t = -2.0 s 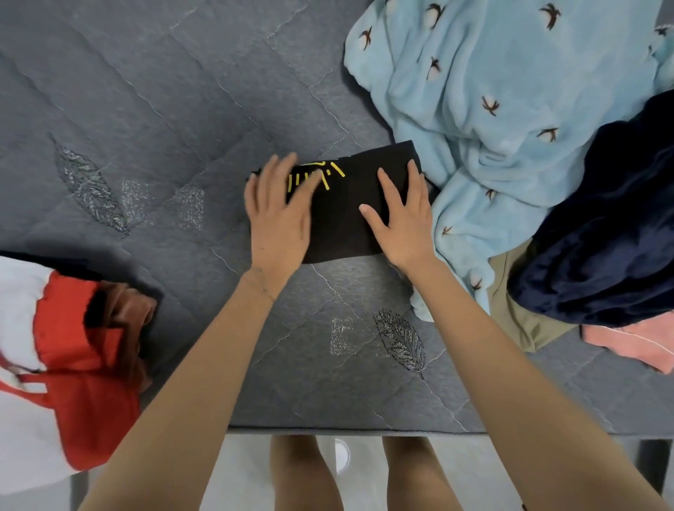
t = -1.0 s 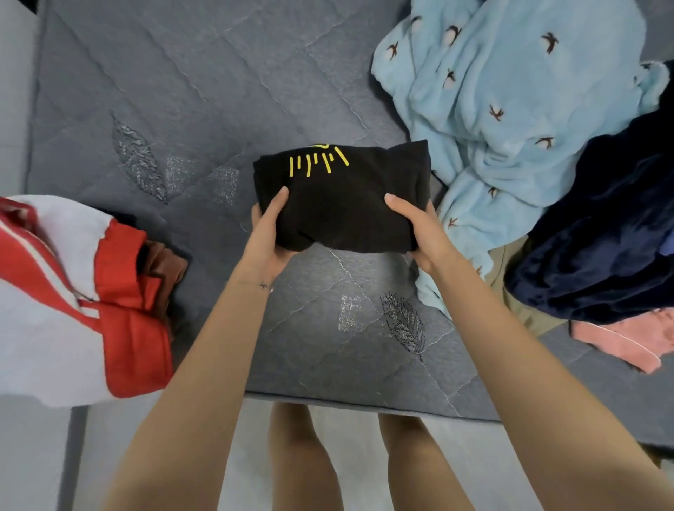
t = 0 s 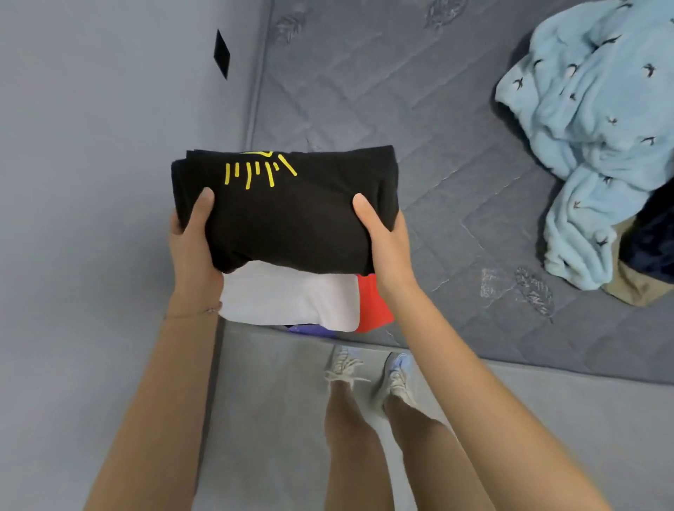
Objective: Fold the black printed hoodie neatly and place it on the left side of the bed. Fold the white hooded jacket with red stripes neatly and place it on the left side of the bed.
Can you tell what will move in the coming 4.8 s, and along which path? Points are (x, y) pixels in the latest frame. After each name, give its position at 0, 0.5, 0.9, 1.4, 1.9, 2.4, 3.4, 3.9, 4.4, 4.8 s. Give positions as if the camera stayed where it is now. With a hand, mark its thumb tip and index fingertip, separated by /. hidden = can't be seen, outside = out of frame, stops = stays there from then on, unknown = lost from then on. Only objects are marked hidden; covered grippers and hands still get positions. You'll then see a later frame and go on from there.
black hoodie with yellow print: (286, 211) (290, 255) (286, 254) (276, 251) stops
left hand: (216, 194)/(209, 188) (236, 242)/(233, 246) (228, 247)/(197, 228) (359, 283)/(349, 247) (612, 366)/(604, 316) outside outside outside outside outside
right hand: (352, 201)/(364, 196) (332, 249)/(345, 250) (330, 255)/(363, 247) (454, 301)/(486, 257) outside outside outside outside outside outside

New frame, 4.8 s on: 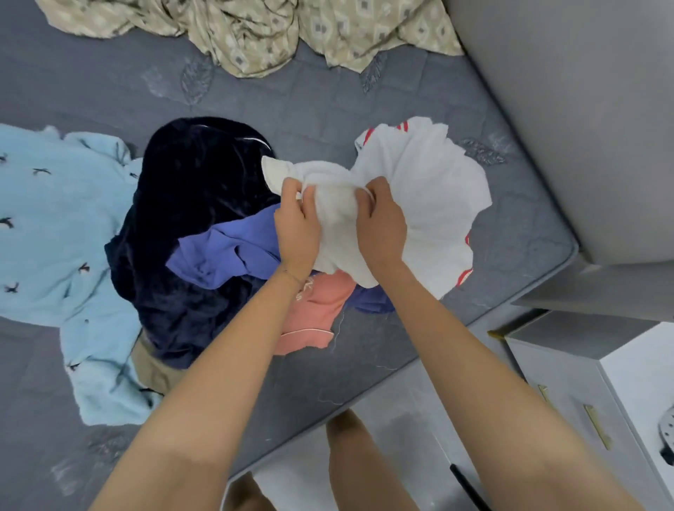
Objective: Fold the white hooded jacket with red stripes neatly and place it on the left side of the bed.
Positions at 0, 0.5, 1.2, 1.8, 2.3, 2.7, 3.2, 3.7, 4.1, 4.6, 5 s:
white hooded jacket with red stripes: (400, 205) (247, 247) outside outside outside outside (59, 426) (67, 421) outside outside (5, 459)
left hand: (309, 188)/(306, 204) outside unknown
right hand: (365, 191)/(367, 203) (27, 212)/(51, 243) unknown

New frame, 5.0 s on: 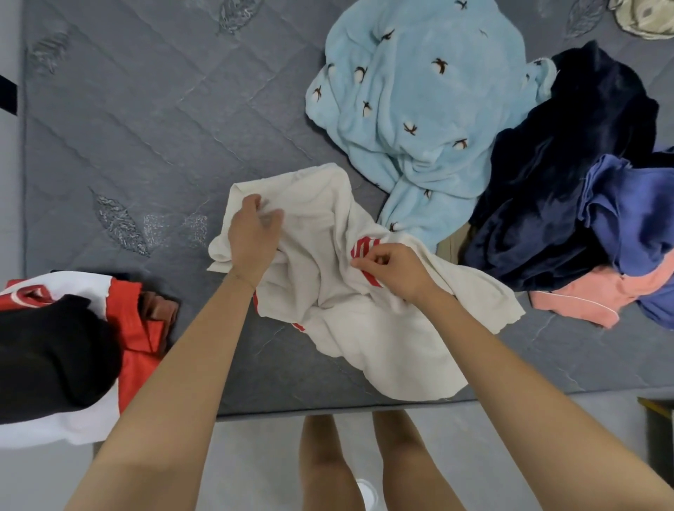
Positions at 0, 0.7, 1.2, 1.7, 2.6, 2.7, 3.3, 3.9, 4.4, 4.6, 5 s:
white hooded jacket with red stripes: (337, 279) (335, 273) (337, 278) (331, 290) (308, 224) (307, 219) (326, 220) (346, 287) hidden hidden hidden
left hand: (278, 212)/(262, 201) (346, 292)/(349, 295) (343, 299)/(336, 271) (213, 215)/(222, 215) (200, 149)/(196, 132) (245, 191)/(238, 169) (341, 265)/(333, 274) (302, 183)/(266, 230) unknown
right hand: (351, 260)/(374, 276) (335, 243)/(350, 248) (353, 253)/(367, 272) (348, 191)/(360, 211) (315, 132)/(330, 106) (335, 181)/(349, 158) (360, 252)/(374, 239) (378, 188)/(451, 210) unknown

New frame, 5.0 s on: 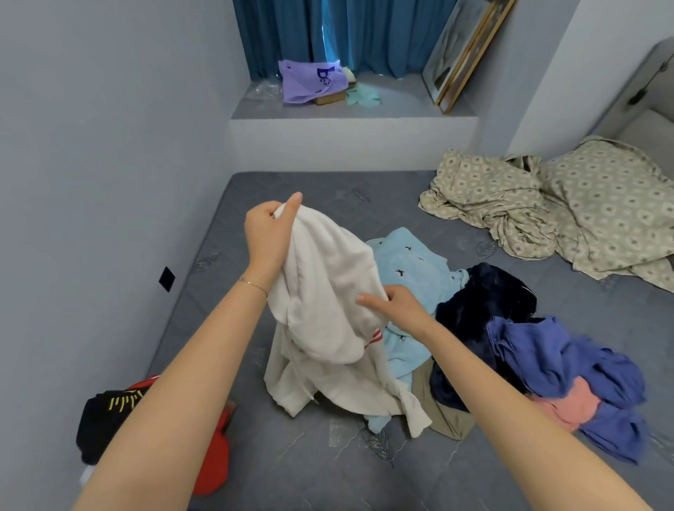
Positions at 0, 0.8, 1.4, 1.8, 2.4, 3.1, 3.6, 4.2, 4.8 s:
white hooded jacket with red stripes: (332, 316) (325, 329) (314, 323) (321, 327) (329, 322) (329, 334) (324, 320) (337, 339) (424, 482)
left hand: (300, 196)/(272, 224) (323, 271)/(323, 268) (302, 241)/(308, 259) (302, 252)/(313, 270) (319, 305)/(314, 298) (320, 331)/(295, 322) (296, 269)/(298, 268) (320, 225)/(331, 229) (328, 276)/(334, 279)
right hand: (356, 296)/(370, 314) (352, 255)/(359, 253) (335, 274)/(328, 283) (328, 297)/(329, 288) (354, 255)/(348, 272) (350, 275)/(346, 268) (348, 275)/(353, 255) (350, 340)/(360, 307) (450, 313)/(453, 341)

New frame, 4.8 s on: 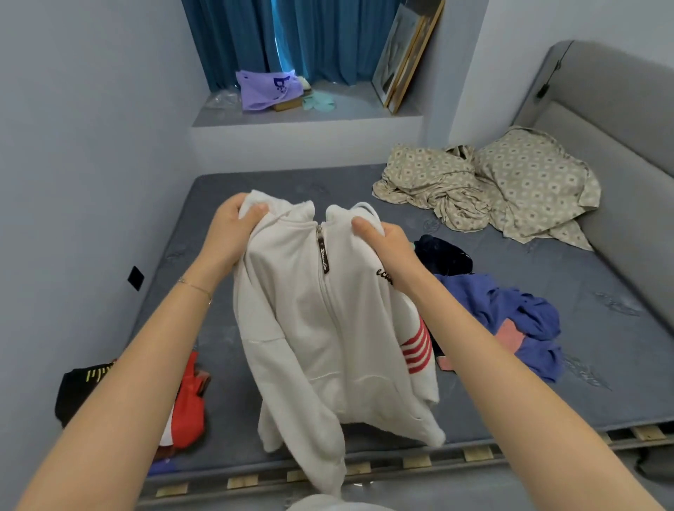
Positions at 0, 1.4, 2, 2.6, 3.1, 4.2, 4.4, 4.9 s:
white hooded jacket with red stripes: (335, 332) (333, 335) (340, 340) (335, 346) (341, 336) (358, 324) (358, 322) (364, 324)
left hand: (262, 203)/(268, 207) (299, 264)/(295, 261) (356, 264)/(358, 256) (366, 279)/(358, 288) (383, 272)/(378, 281) (412, 264)/(415, 262) (426, 264)/(425, 269) (429, 262)/(428, 267)
right hand: (351, 222)/(356, 244) (344, 261)/(352, 263) (369, 286)/(366, 294) (373, 286)/(382, 295) (379, 280)/(389, 286) (430, 270)/(434, 276) (430, 267)/(436, 275) (442, 280)/(460, 288)

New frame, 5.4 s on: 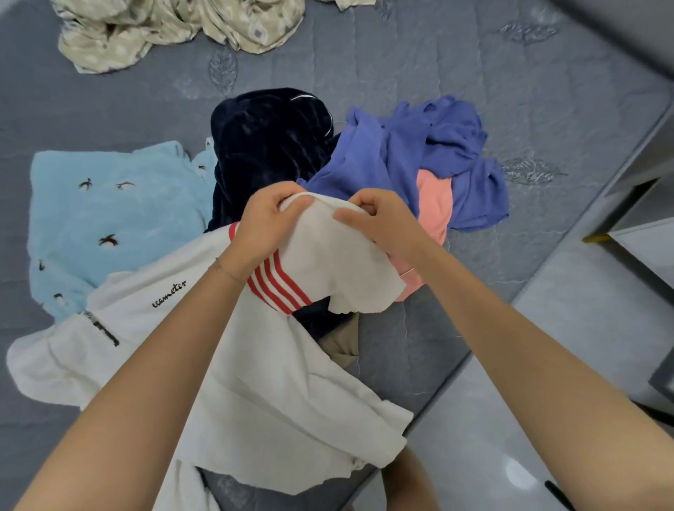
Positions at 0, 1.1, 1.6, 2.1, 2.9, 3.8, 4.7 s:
white hooded jacket with red stripes: (232, 369) (249, 347) (241, 354) (233, 357) (233, 357) (214, 357) (184, 376)
left hand: (306, 195)/(310, 208) (306, 176)/(308, 186) (298, 189)/(290, 166) (203, 271)/(190, 244) (70, 472)/(52, 452) (58, 481)/(67, 482) outside
right hand: (335, 210)/(347, 222) (434, 177)/(431, 179) (355, 187)/(360, 165) (237, 255)/(249, 223) (103, 427)/(78, 392) (55, 466)/(61, 449) outside

